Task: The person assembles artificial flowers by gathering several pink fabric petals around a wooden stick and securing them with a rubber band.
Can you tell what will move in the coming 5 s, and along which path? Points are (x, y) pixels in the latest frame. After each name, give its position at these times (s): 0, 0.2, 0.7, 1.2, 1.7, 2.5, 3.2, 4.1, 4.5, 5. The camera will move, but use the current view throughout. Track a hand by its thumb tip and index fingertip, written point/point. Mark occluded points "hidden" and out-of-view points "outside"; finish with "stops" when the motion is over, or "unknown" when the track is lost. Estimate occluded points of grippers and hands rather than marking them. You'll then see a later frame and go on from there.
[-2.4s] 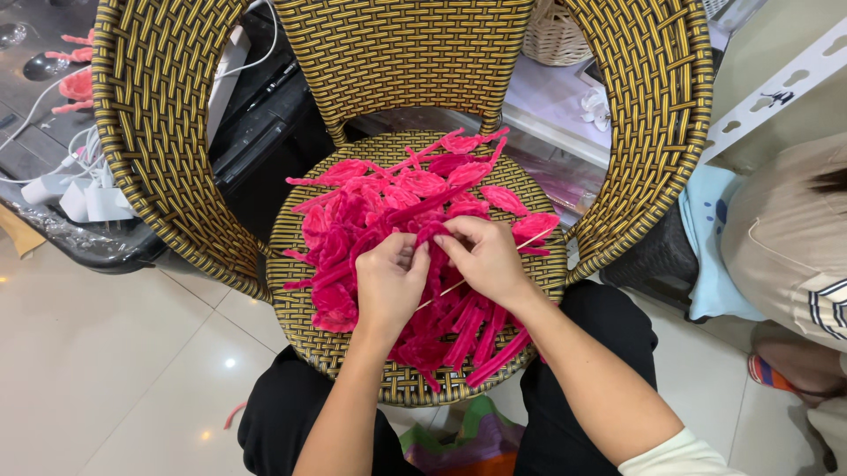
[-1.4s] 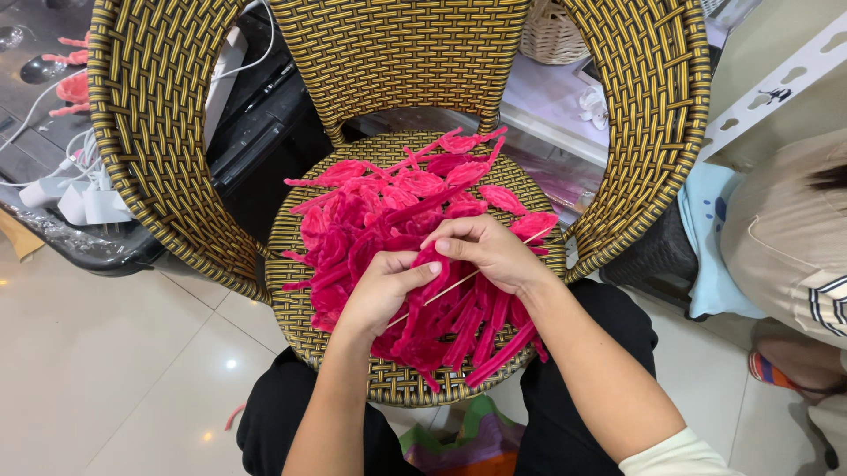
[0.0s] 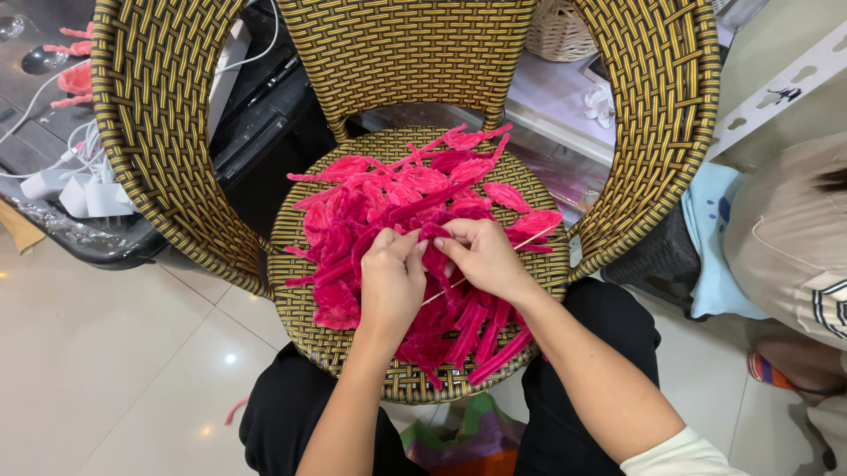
dark pink pipe-cleaner petal: (433, 238) (431, 238) (433, 236) (432, 236) (420, 241) (416, 242) (411, 236) (413, 232) (418, 236) (436, 240)
left hand: (420, 243)/(424, 233) (419, 242)/(424, 230) (423, 242)/(425, 228) (429, 242)/(426, 219) (417, 229)/(406, 221) (410, 230)/(402, 228) (431, 237)/(427, 239) (435, 234)/(430, 234) (424, 237)/(424, 228) (419, 245)/(424, 215)
right hand: (438, 245)/(431, 252) (436, 244)/(430, 250) (434, 241)/(428, 238) (441, 248)/(435, 245) (425, 257)/(427, 272) (430, 254)/(432, 265) (429, 252)/(427, 254) (437, 246)/(436, 251) (433, 246)/(431, 238) (443, 239)/(435, 241)

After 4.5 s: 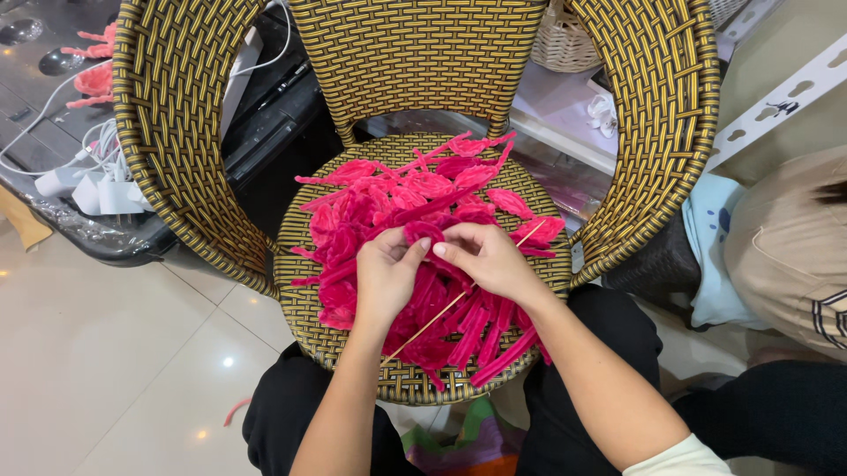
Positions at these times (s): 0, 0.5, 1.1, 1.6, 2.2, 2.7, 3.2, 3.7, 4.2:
dark pink pipe-cleaner petal: (423, 238) (440, 243) (447, 240) (434, 249) (430, 247) (430, 249) (408, 236) (358, 221) hidden
left hand: (430, 239)/(429, 231) (424, 247)/(429, 218) (432, 256)/(435, 217) (436, 238)/(433, 231) (434, 237)/(418, 235) (427, 229)/(418, 233) (406, 215)/(397, 232) (365, 210)/(351, 208) (396, 234)/(398, 226)
right hand: (438, 249)/(436, 241) (448, 242)/(439, 244) (445, 245)/(440, 242) (432, 266)/(428, 266) (435, 269)/(435, 279) (433, 271)/(434, 285) (438, 243)/(434, 255) (482, 235)/(476, 231) (490, 248)/(485, 244)

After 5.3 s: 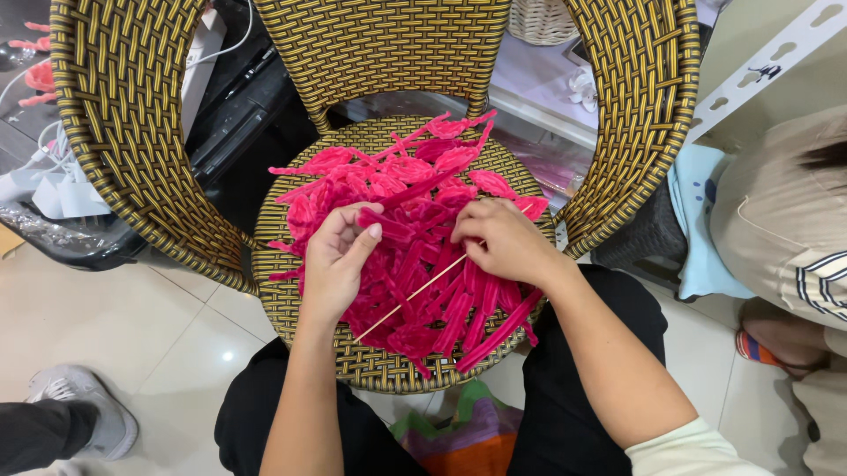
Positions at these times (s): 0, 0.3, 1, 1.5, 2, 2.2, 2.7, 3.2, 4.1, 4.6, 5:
bunch of short dark pink pipe cleaners: (386, 226) (383, 233) (383, 229) (407, 232) (392, 241) (408, 256) (416, 263) (412, 262) (374, 236) (394, 236) (418, 251)
long folded dark pink pipe cleaner: (474, 258) (485, 222) (484, 190) (442, 218) (432, 220) (436, 219) (444, 202) (448, 210) (439, 220) (427, 260) (424, 229)
left hand: (378, 225)/(376, 212) (372, 222)/(368, 220) (368, 219)/(355, 191) (401, 227)/(391, 194) (369, 227)/(387, 203) (401, 234)/(411, 215) (407, 242)/(423, 227) (402, 246)/(419, 233) (365, 208)/(371, 199) (386, 210)/(391, 200) (407, 229)/(431, 212)
right hand: (467, 248)/(458, 247) (486, 211)/(477, 207) (481, 193)/(476, 185) (428, 241)/(425, 231) (421, 247)/(411, 234) (436, 226)/(414, 210) (450, 210)/(446, 210) (468, 196)/(465, 184) (497, 214)/(483, 202) (427, 274)/(428, 262) (421, 228)/(425, 218)

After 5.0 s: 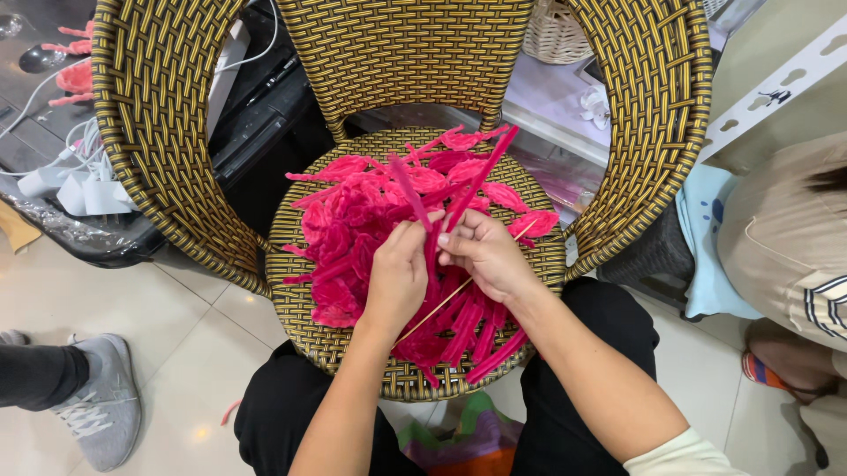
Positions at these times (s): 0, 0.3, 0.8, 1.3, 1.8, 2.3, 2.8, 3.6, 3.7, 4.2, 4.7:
bunch of short dark pink pipe cleaners: (431, 259) (435, 253) (443, 251) (472, 239) (487, 259) (429, 226) (432, 228) (418, 228) (417, 228) (418, 233) (408, 234)
long folded dark pink pipe cleaner: (438, 238) (442, 232) (454, 236) (500, 200) (509, 204) (456, 249) (456, 248) (459, 245) (455, 248) (448, 256) (444, 254)
left hand: (421, 237)/(446, 221) (436, 240)/(443, 219) (440, 252)/(445, 271) (444, 252)/(454, 269) (444, 272)/(442, 272) (419, 236)/(430, 238) (423, 238)/(434, 237) (419, 239)/(413, 212) (419, 240)/(416, 199) (412, 234)/(434, 217) (399, 230)/(404, 199)
right hand: (434, 237)/(439, 227) (438, 231)/(441, 224) (436, 231)/(432, 224) (494, 186)/(487, 191) (505, 186)/(494, 194) (432, 249)/(438, 243) (432, 254)/(440, 253) (441, 245)/(450, 249) (433, 249)/(445, 254) (428, 257)/(435, 257) (422, 252)/(414, 250)

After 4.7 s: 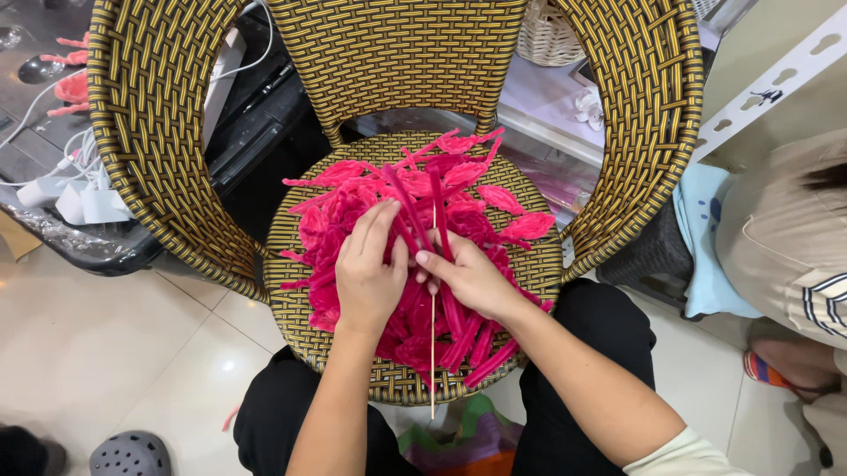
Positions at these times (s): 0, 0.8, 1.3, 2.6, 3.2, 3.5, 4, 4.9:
bunch of short dark pink pipe cleaners: (404, 238) (400, 235) (400, 241) (404, 244) (442, 272) (445, 272) (449, 273) (462, 279)
long folded dark pink pipe cleaner: (441, 258) (443, 257) (440, 259) (439, 264) (448, 252) (456, 240) (473, 230) (469, 236)
left hand: (395, 234)/(399, 204) (380, 232)/(385, 207) (380, 229)/(393, 207) (389, 227)/(389, 210) (426, 248)/(437, 246) (438, 255)/(449, 250) (441, 257)/(455, 251) (465, 259)/(480, 258)
right hand: (419, 256)/(411, 254) (419, 254)/(417, 251) (417, 262)/(413, 260) (421, 269)/(414, 258) (420, 243)/(413, 228) (441, 223)/(431, 227) (467, 205)/(458, 210) (456, 214)/(444, 223)

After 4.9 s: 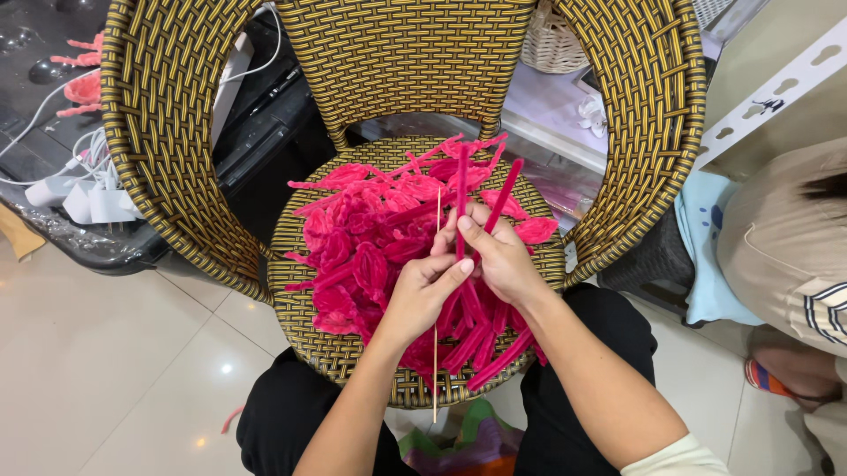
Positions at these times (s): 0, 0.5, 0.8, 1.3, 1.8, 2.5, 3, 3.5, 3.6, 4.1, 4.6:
bunch of short dark pink pipe cleaners: (466, 280) (476, 275) (475, 271) (455, 296) (456, 283) (441, 289) (439, 274) (447, 296) (451, 307) (433, 270) (444, 256)
long folded dark pink pipe cleaner: (472, 238) (484, 235) (495, 232) (499, 261) (478, 249) (464, 242) (464, 246) (471, 243) (478, 249) (453, 244) (453, 232)
left hand: (468, 260)/(484, 260) (472, 265)/(483, 284) (470, 270)/(479, 293) (463, 280)/(469, 294) (461, 270)/(475, 270) (446, 261)/(473, 275) (460, 274)/(457, 262) (442, 256)/(475, 265) (454, 274)/(478, 278) (452, 265)/(448, 263) (436, 250)/(431, 244)
right hand: (460, 217)/(448, 225) (472, 206)/(464, 221) (488, 207)/(479, 222) (479, 294)/(469, 278) (464, 262)/(475, 263) (448, 252)/(458, 258) (451, 255)/(462, 257) (457, 254)/(468, 258) (464, 262)/(467, 260) (443, 250)/(449, 251) (453, 236)/(446, 228)

